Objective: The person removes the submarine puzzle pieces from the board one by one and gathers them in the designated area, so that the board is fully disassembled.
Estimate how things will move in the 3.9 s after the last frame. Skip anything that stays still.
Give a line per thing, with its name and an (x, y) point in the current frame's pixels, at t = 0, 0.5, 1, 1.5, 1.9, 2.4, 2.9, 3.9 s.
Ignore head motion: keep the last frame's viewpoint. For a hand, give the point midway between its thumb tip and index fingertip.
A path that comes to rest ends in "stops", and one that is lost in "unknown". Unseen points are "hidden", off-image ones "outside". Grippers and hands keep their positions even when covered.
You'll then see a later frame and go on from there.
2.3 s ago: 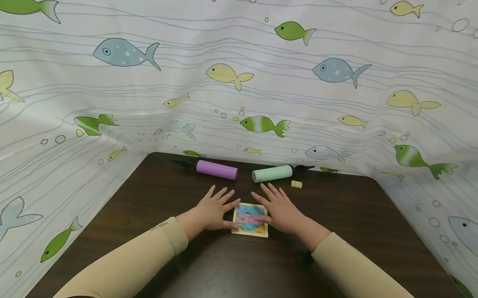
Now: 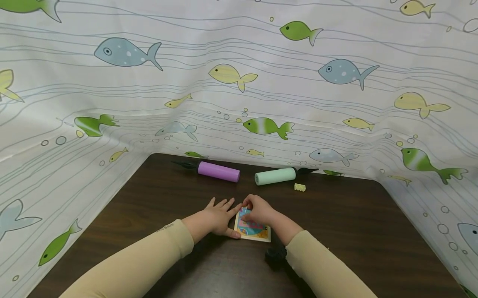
blue corner puzzle piece with pink spot: (243, 214) (243, 214) (244, 212) (247, 209) (279, 207) (288, 209) stops
right hand: (238, 215) (237, 216) (237, 216) (244, 206) (276, 203) (285, 205) (258, 209) (246, 216)

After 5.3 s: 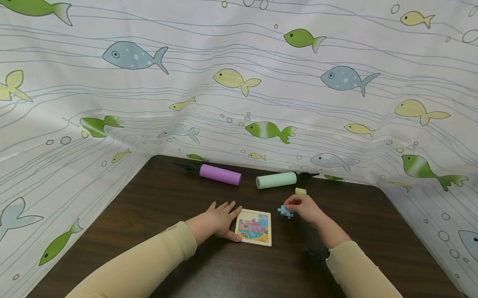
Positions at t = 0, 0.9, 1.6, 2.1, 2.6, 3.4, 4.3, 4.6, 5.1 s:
blue edge puzzle piece: (285, 211) (314, 217) stops
light blue corner puzzle piece: (263, 219) (263, 219) (263, 219) (263, 221) (263, 221) (263, 216) (308, 212) (338, 220) (339, 222)
right hand: (282, 208) (304, 209) (260, 219) (254, 224) (255, 224) (256, 219) (304, 209) (336, 217) (336, 214)

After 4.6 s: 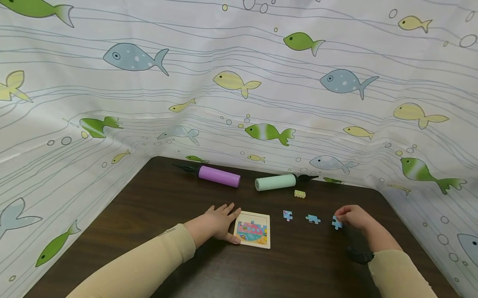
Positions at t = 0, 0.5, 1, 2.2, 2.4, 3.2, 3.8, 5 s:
pink submarine nose puzzle piece: (243, 228) (243, 228) (243, 228) (243, 227) (243, 227) (245, 226) (256, 224) (288, 233)
right hand: (335, 219) (335, 217) (291, 209) (240, 230) (241, 230) (243, 223) (254, 223) (278, 225)

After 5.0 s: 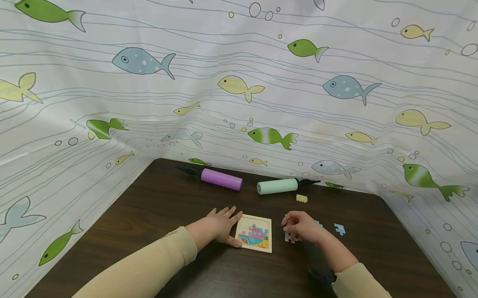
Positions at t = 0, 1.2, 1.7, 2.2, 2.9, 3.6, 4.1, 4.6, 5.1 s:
pink submarine body puzzle piece: (254, 232) (254, 231) (255, 229) (256, 227) (294, 231) (316, 241) stops
right hand: (280, 229) (252, 233) (252, 229) (253, 227) (293, 229) (316, 239) (295, 231) (265, 233) (255, 234)

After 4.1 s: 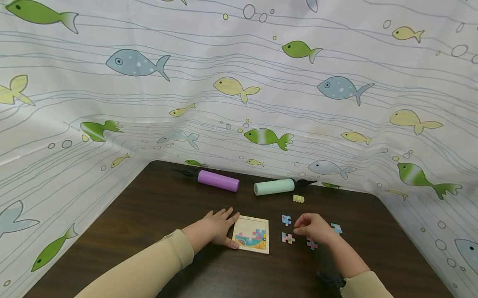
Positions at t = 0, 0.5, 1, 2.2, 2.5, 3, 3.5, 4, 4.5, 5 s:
pink and blue submarine tail puzzle piece: (260, 235) (260, 235) (259, 234) (259, 233) (259, 233) (264, 226) (308, 236) (342, 248) stops
right hand: (292, 232) (262, 234) (252, 235) (255, 232) (255, 234) (261, 229) (307, 236) (341, 248) (333, 237) (284, 225)

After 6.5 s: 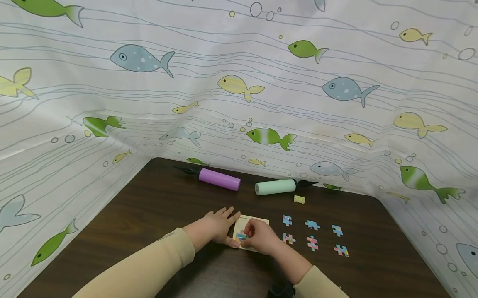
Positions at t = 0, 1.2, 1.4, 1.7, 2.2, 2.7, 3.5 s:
orange and blue corner puzzle piece: (242, 238) (266, 234) (278, 242) (288, 257) stops
right hand: (239, 242) (267, 234) (279, 242) (289, 257) (289, 248) (269, 240) (249, 245)

